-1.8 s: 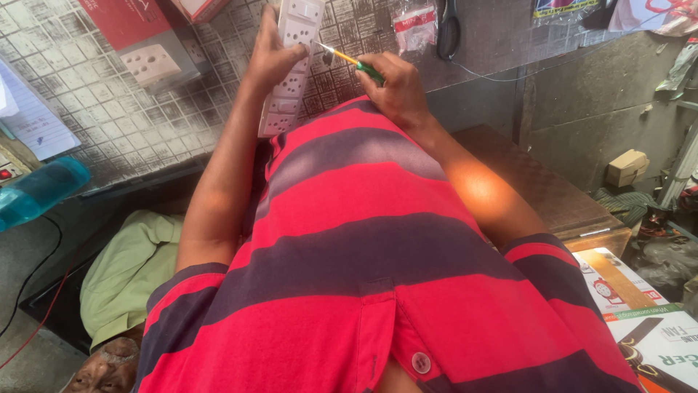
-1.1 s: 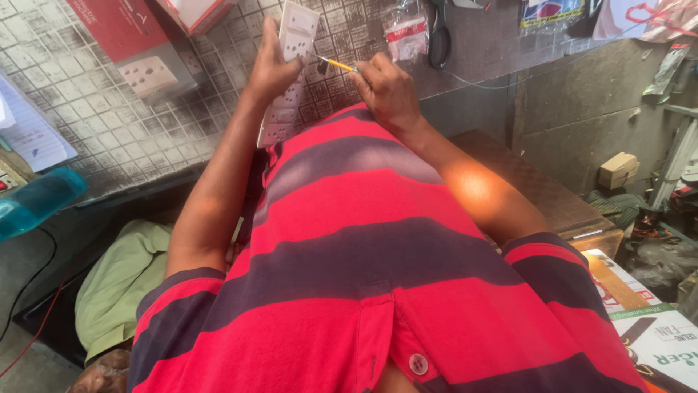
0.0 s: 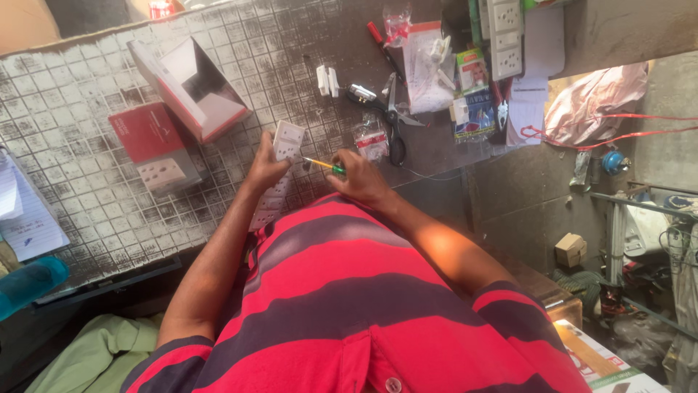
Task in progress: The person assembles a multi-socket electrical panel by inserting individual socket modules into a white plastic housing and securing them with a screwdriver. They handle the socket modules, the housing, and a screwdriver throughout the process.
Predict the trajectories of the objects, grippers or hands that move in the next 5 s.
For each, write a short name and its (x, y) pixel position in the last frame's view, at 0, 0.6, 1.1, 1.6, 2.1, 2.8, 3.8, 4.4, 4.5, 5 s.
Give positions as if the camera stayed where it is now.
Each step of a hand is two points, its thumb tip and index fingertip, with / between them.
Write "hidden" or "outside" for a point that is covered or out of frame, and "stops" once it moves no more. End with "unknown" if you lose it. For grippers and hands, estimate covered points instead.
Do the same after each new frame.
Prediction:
yellow and green screwdriver: (329, 167) (328, 163) (330, 165) (327, 164) (327, 164) (325, 166) (324, 169) (323, 167) (324, 162) (320, 153)
left hand: (294, 157)/(279, 131) (292, 155)/(279, 130) (293, 154)/(282, 126) (291, 157)/(282, 130) (291, 157)/(280, 129) (287, 161)/(278, 138) (288, 164)/(279, 139) (287, 144)/(274, 134) stops

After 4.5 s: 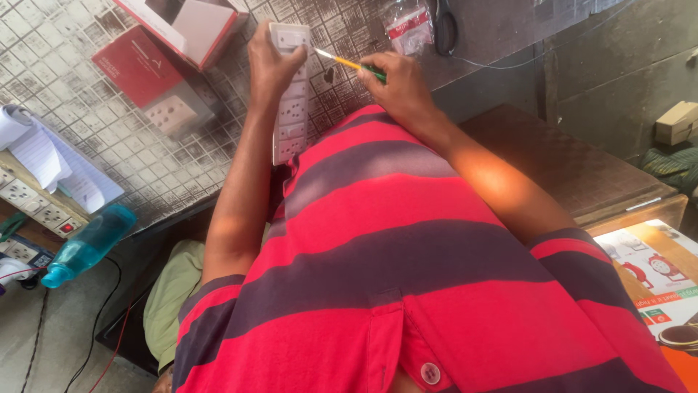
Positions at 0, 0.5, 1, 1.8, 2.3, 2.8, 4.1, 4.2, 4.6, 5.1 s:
white multi-socket panel: (291, 94) (291, 94) (291, 94) (295, 95) (297, 98) (315, 86) (312, 84) (313, 83) (311, 76) (312, 77)
yellow and green screwdriver: (352, 64) (345, 52) (346, 52) (348, 50) (348, 51) (358, 43) (355, 45) stops
left hand: (303, 42)/(285, 31) (305, 43)/(298, 17) (305, 44)/(299, 20) (311, 41)/(301, 19) (316, 39)/(303, 14) (318, 47)/(311, 32) (316, 39)/(309, 40) stops
right hand: (358, 72)/(362, 61) (351, 64)/(355, 51) (351, 65)/(356, 50) (352, 56)/(360, 41) (356, 51)/(366, 56) (365, 54)/(370, 35) (364, 57)/(370, 42) (370, 46)/(376, 49) (372, 62)/(377, 46) (374, 60)/(380, 46)

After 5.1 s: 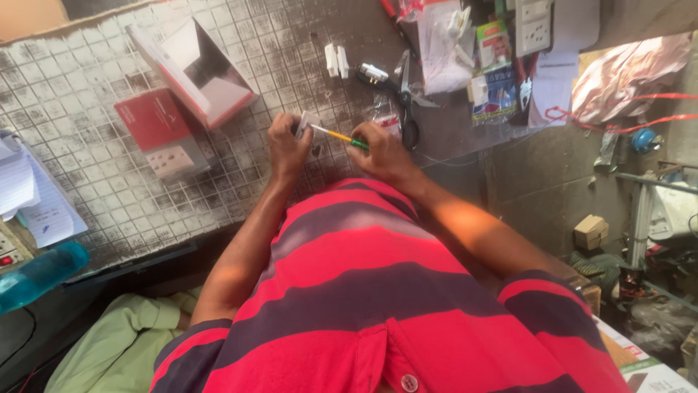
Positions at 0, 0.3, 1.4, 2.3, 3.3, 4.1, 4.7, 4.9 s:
yellow and green screwdriver: (341, 136) (338, 137) (340, 152) (333, 160) (332, 160) (337, 162) stops
left hand: (308, 125)/(301, 126) (306, 126)/(298, 126) (305, 158)/(294, 144) (293, 148)/(279, 127) (298, 151)/(282, 130) (298, 153)/(285, 132) stops
right hand: (352, 147)/(357, 137) (346, 149)/(350, 136) (349, 163)/(352, 150) (340, 168)/(340, 158) (339, 169)/(342, 161) (337, 169)/(342, 162) (342, 172)/(349, 166) (339, 165)/(346, 167)

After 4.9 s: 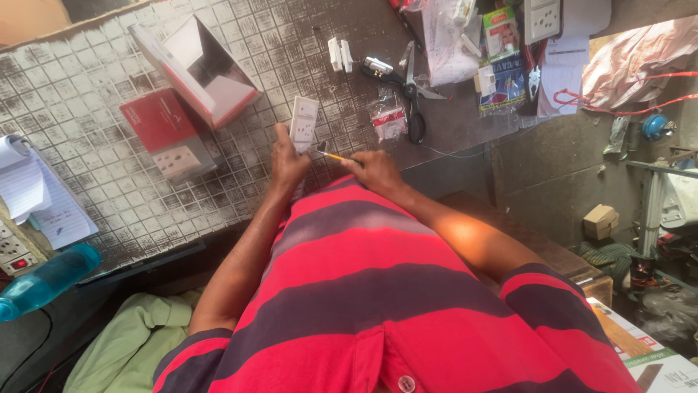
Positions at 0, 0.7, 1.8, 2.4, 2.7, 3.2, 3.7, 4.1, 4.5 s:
yellow and green screwdriver: (342, 159) (338, 158) (329, 159) (331, 157) (332, 156) (330, 153) stops
left hand: (305, 148)/(292, 128) (303, 148)/(287, 128) (295, 148)/(284, 147) (296, 149)/(292, 144) stops
right hand: (344, 159)/(351, 160) (345, 169)/(344, 156) (340, 170)/(342, 156) (339, 165)/(341, 154) (339, 164)/(343, 154) (341, 157)/(350, 163) (339, 155)/(346, 154) (338, 153)/(348, 158) (339, 152)/(342, 147)

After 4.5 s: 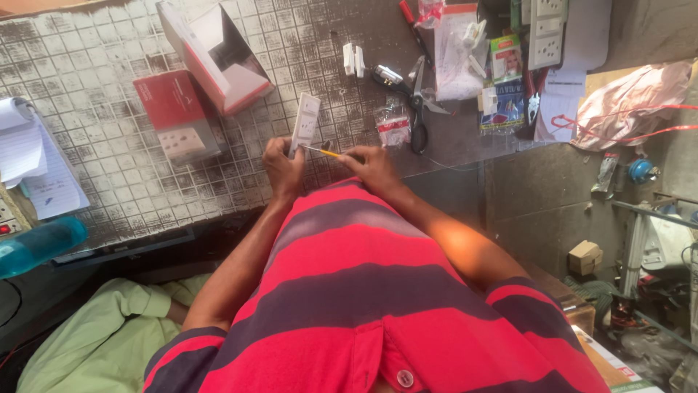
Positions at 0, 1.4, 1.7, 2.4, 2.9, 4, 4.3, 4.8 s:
yellow and green screwdriver: (334, 154) (327, 154) (326, 155) (327, 156) (327, 158) (325, 153) (330, 153) (339, 169)
left hand: (300, 146)/(294, 145) (295, 144)/(288, 144) (293, 146)/(287, 145) (295, 145)/(288, 144) (293, 146)/(289, 144) (293, 141)/(286, 143) (293, 135)/(282, 128) (299, 161)/(277, 141)
right hand: (341, 157)/(344, 152) (337, 165)/(339, 152) (334, 167)/(342, 161) (337, 168)/(338, 157) (335, 169)/(336, 158) (330, 158)/(334, 155) (341, 160)/(344, 152) (346, 178)/(350, 168)

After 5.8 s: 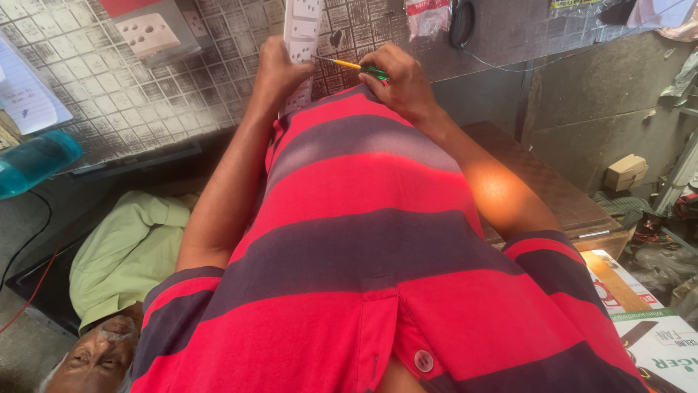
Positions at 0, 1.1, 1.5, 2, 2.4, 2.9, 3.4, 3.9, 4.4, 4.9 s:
right hand: (361, 77)/(364, 65) (359, 77)/(365, 64) (359, 61)/(363, 75) (357, 63)/(373, 69) (362, 76)/(367, 59) (362, 68)/(371, 76) (357, 71)/(366, 59) (364, 75)/(373, 60) stops

